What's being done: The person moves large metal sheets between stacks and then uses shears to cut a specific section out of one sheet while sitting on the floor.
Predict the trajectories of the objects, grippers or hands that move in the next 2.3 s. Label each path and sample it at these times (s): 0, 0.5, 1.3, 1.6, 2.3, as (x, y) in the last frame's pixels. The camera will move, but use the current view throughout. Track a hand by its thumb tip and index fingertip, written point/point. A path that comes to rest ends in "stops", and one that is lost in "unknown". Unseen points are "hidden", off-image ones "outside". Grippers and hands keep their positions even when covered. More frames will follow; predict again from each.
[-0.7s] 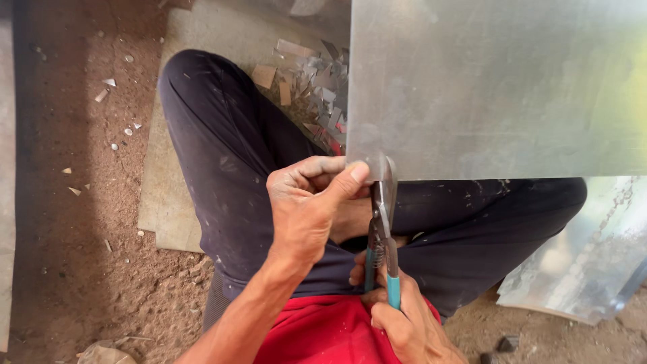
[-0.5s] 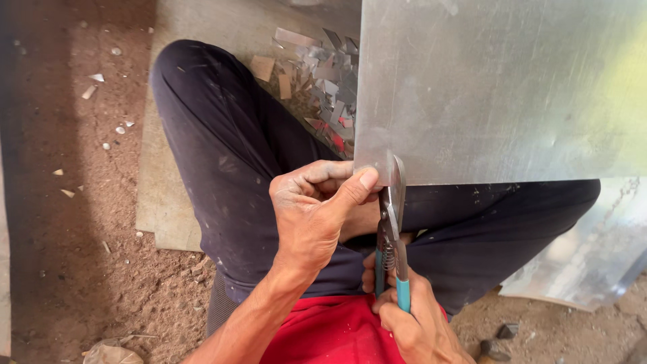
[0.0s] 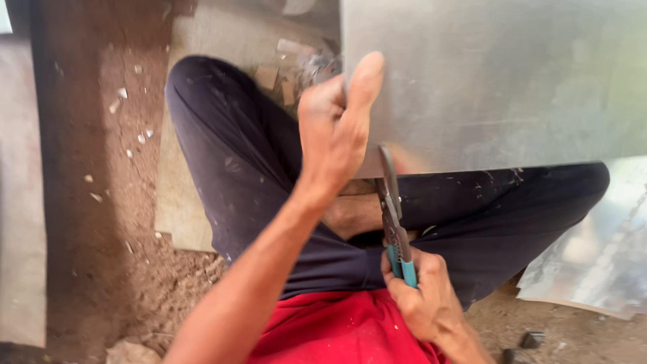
large gray metal sheet: (500, 79) (451, 96) (464, 97) (413, 74) (509, 90)
teal-handled metal shears: (394, 220) (500, 283) (514, 280) (465, 290) (473, 306)
left hand: (367, 84)/(355, 126) (542, 220)/(535, 214) (539, 222)/(527, 210) (552, 234)/(533, 215) (466, 214)/(453, 230)
right hand: (396, 283)/(395, 282) (460, 326)/(449, 282) (483, 305)/(481, 294) (443, 316)/(457, 298) (568, 307)/(562, 297)

